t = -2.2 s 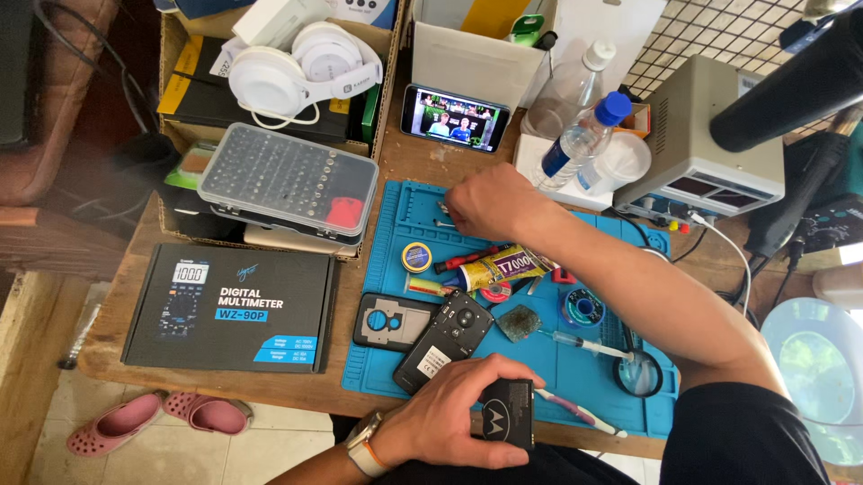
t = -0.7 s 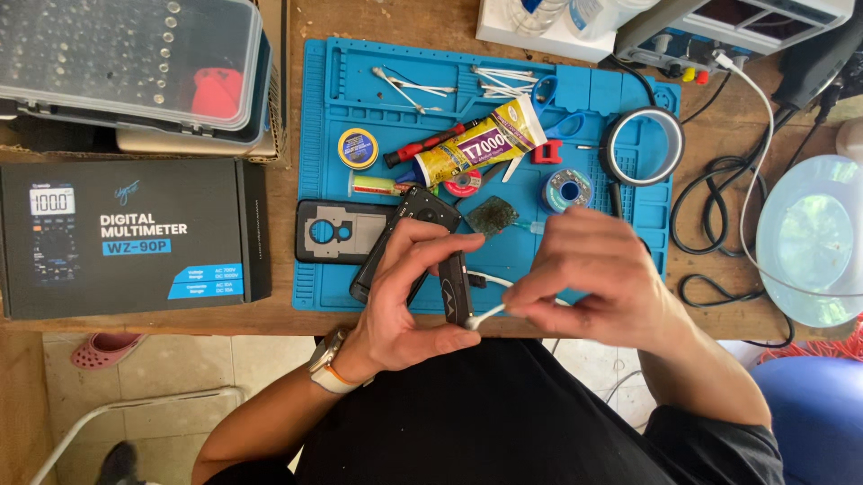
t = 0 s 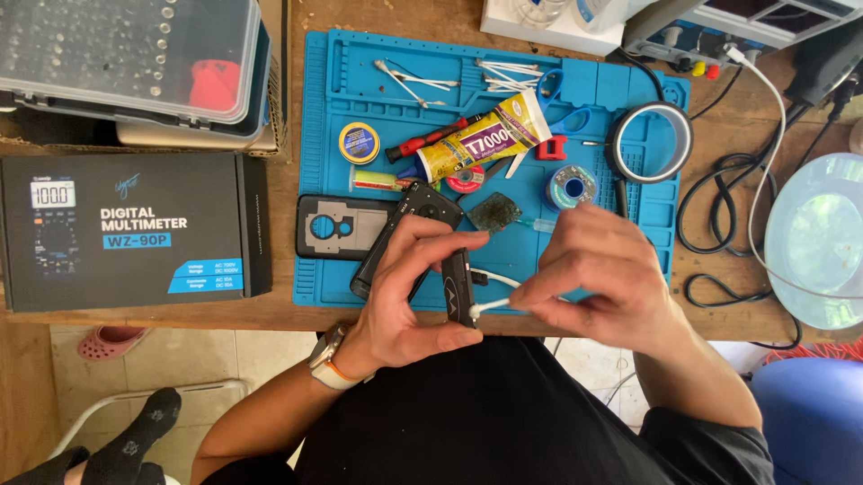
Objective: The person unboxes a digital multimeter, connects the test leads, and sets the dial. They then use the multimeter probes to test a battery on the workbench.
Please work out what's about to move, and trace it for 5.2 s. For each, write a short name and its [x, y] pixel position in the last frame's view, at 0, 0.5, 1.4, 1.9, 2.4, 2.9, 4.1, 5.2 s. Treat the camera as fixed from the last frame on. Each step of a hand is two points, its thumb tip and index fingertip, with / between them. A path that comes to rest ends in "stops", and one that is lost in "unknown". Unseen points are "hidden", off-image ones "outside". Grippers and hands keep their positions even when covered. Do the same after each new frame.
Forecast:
black and grey phone battery: [457, 286] [460, 286] [467, 289] [490, 312] [480, 301] [467, 271] [319, 192] [549, 255]
white cotton swab: [496, 304] [499, 303] [510, 165] [413, 95] [433, 83] stops
black phone with back removed: [409, 232] [409, 232] [409, 232] [409, 232] [409, 232] [409, 232] [409, 232] [428, 251]
left hand: [484, 356]/[481, 242] [484, 357]/[481, 243] [504, 344]/[487, 234] [521, 360]/[526, 267] [502, 346]/[492, 256] [511, 306]/[471, 215] [608, 390]/[640, 389] [440, 296]/[408, 220]
right hand: [515, 310]/[515, 306] [516, 307]/[516, 305] [521, 177]/[539, 176] [440, 114]/[443, 93] [533, 261]/[538, 206] [447, 283]/[433, 266] [313, 218]/[277, 190] [532, 257]/[557, 255]

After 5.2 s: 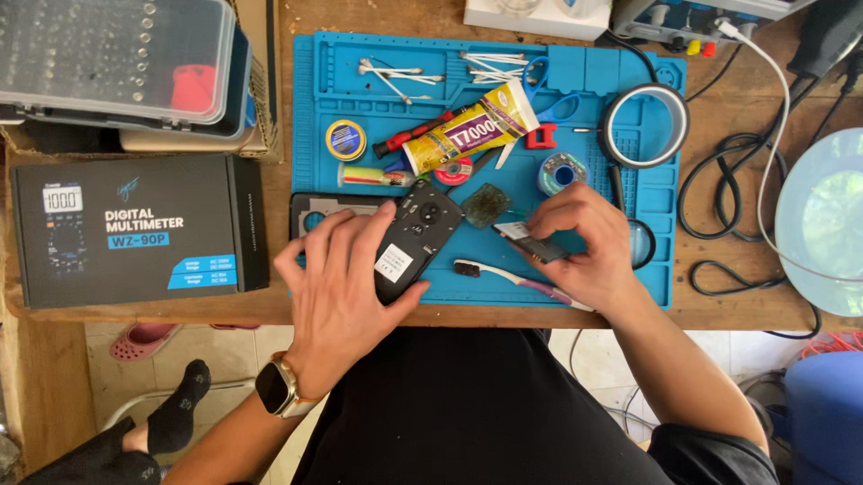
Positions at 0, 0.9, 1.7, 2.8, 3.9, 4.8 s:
black and grey phone battery: [531, 242] [526, 239] [580, 207] [526, 255] hidden [517, 246]
black phone with back removed: [411, 242] [367, 228] [364, 223] [351, 228] stops
yellow T7000 glue tube: [469, 132] [469, 132] [469, 132] [503, 120] [308, 100] [308, 100]
left hand: [427, 287]/[389, 213] [360, 269]/[379, 190] [356, 263]/[367, 182] [467, 136]/[475, 127] [597, 145]/[607, 154] outside
right hand: [514, 245]/[539, 242] [506, 245]/[531, 240] [583, 223]/[595, 212] [502, 303]/[519, 259] [465, 341]/[457, 279] [422, 334]/[372, 310]

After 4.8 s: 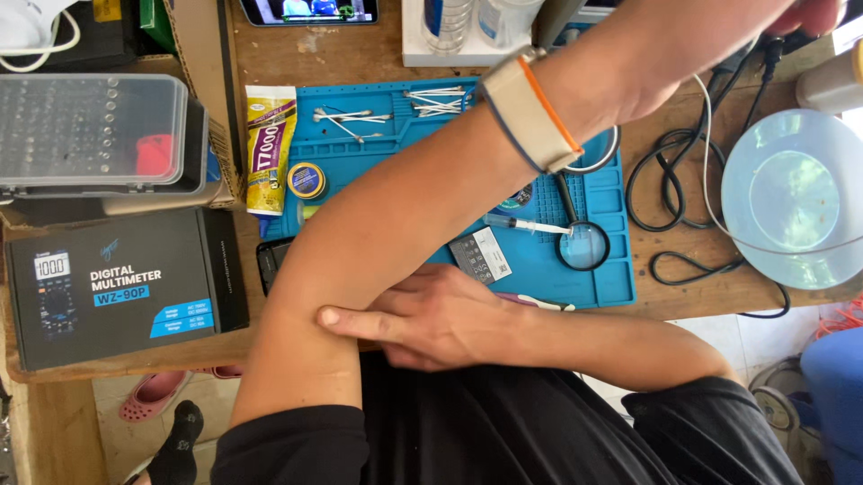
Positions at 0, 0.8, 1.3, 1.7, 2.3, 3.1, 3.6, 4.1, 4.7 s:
left hand: [789, 23]/[760, 80] [572, 244]/[570, 238] [490, 361]/[491, 353] [450, 319]/[436, 322] [435, 312]/[418, 319] [327, 394]/[319, 384] [85, 392]/outside [65, 399]/outside [46, 428]/outside
right hand: [378, 350]/[323, 333] [409, 315]/[413, 306] [514, 237]/[534, 234] [513, 222]/[530, 220] [443, 239]/[453, 210] [410, 337]/[423, 328] [251, 389]/[237, 329] [235, 392]/[222, 325] [239, 387]/[234, 337]

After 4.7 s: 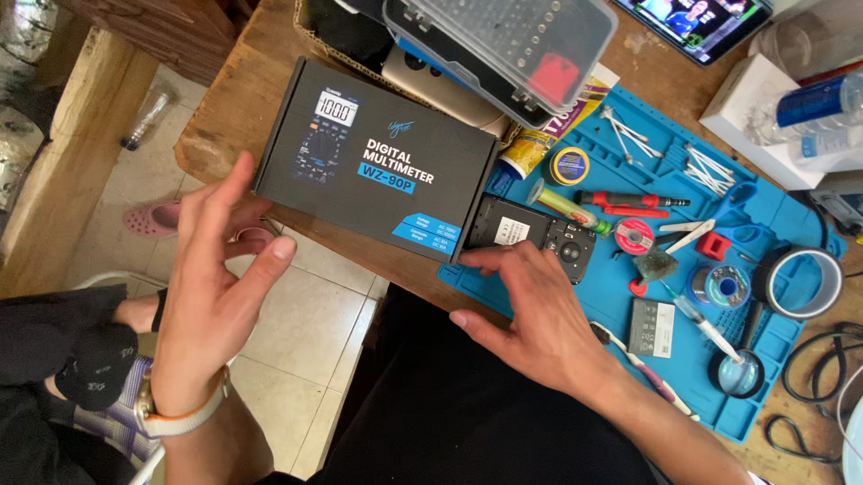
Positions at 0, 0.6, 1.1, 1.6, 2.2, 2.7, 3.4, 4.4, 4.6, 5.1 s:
black multimeter box: [376, 159] [376, 159] [376, 159] [376, 159] [376, 159] [376, 159] [379, 160] [380, 169] [377, 172] [379, 177]
left hand: [284, 248]/[245, 166] [311, 238]/[255, 190] [297, 227]/[253, 184] [299, 222]/[254, 180] [287, 218]/[253, 174] [286, 213]/[257, 193] [274, 227]/[261, 217] [266, 218]/[253, 229] [261, 216]/[250, 229] [249, 221]/[244, 215]
right hand: [456, 321]/[467, 270] [452, 334]/[448, 280] [455, 326]/[450, 281] [463, 321]/[459, 274] [462, 324]/[457, 275] [463, 324]/[457, 276] [461, 324]/[458, 280] [463, 333]/[456, 290] [463, 333]/[456, 291] [466, 348]/[453, 302]

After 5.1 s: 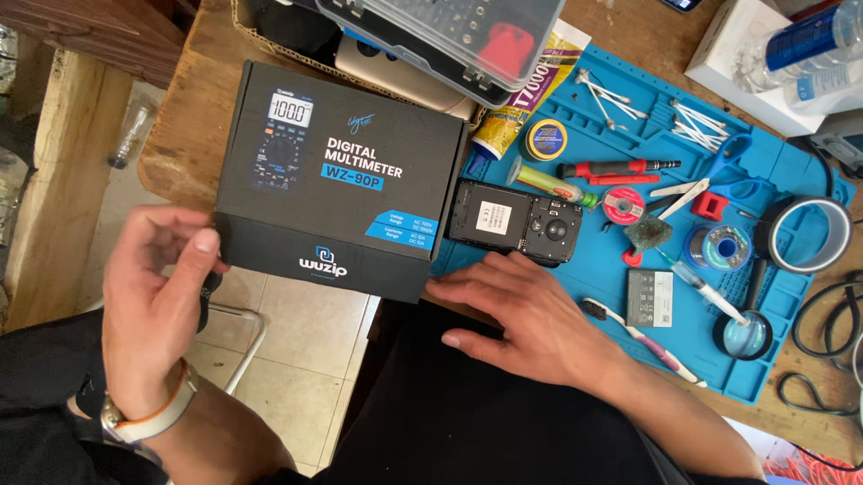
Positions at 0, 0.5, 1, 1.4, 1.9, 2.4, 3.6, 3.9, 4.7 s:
black multimeter box: [343, 175] [340, 180] [332, 185] [338, 165] [341, 166] [336, 182] [291, 165] [289, 158] [296, 138]
black digital multimeter: hidden hidden hidden hidden hidden hidden [340, 205] [339, 191] [348, 188]
left hand: [210, 239]/[206, 233] [201, 239]/[205, 221] [172, 253]/[177, 223] [178, 248]/[194, 252] [216, 217]/[212, 193] [215, 240]/[210, 241] [294, 226]/[232, 254] [303, 242]/[315, 110] [293, 244]/[304, 144]
right hand: [445, 346]/[431, 298] [449, 350]/[425, 303] [445, 357]/[424, 318] [444, 354]/[421, 311] [451, 323]/[447, 247] [448, 341]/[437, 259] [452, 334]/[436, 272] [454, 337]/[437, 276] [461, 337]/[443, 280]

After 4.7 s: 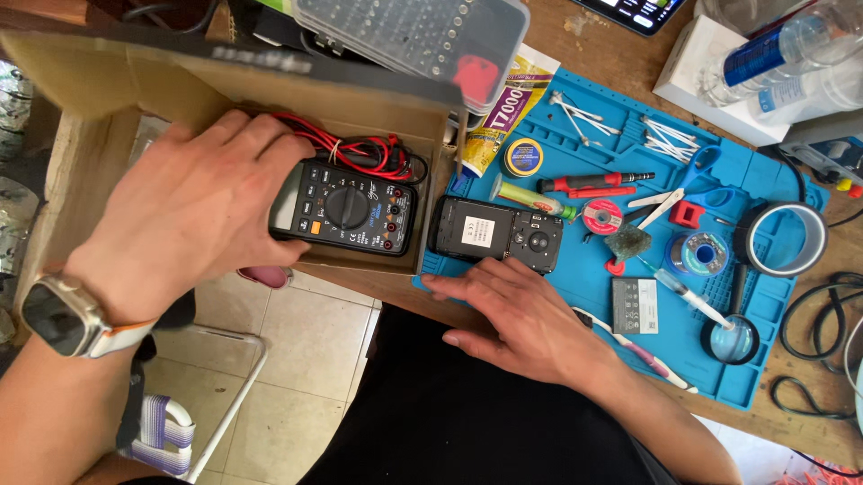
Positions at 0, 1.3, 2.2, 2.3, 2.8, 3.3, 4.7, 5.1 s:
black digital multimeter: [337, 205] [476, 322] [652, 304] [702, 298] [614, 293] [559, 259] [610, 258] [610, 258]
red and black test leads: [353, 150] hidden [305, 223] [296, 237] [424, 310] [476, 273] [612, 282] [719, 307]
left hand: [287, 258]/[295, 166] [382, 319]/[399, 240] [353, 202]/[282, 189] [318, 230]/[268, 239] [428, 353]/[451, 330] [507, 290]/[513, 282] [628, 323]/[612, 261] [722, 332]/[721, 307]
right hand: [446, 342]/[428, 289] [536, 366]/[465, 286] [685, 335]/[651, 281] [735, 325]/[682, 278] [640, 303]/[649, 242] [579, 284]/[612, 213] [559, 328]/[598, 237] [740, 302]/[703, 278]

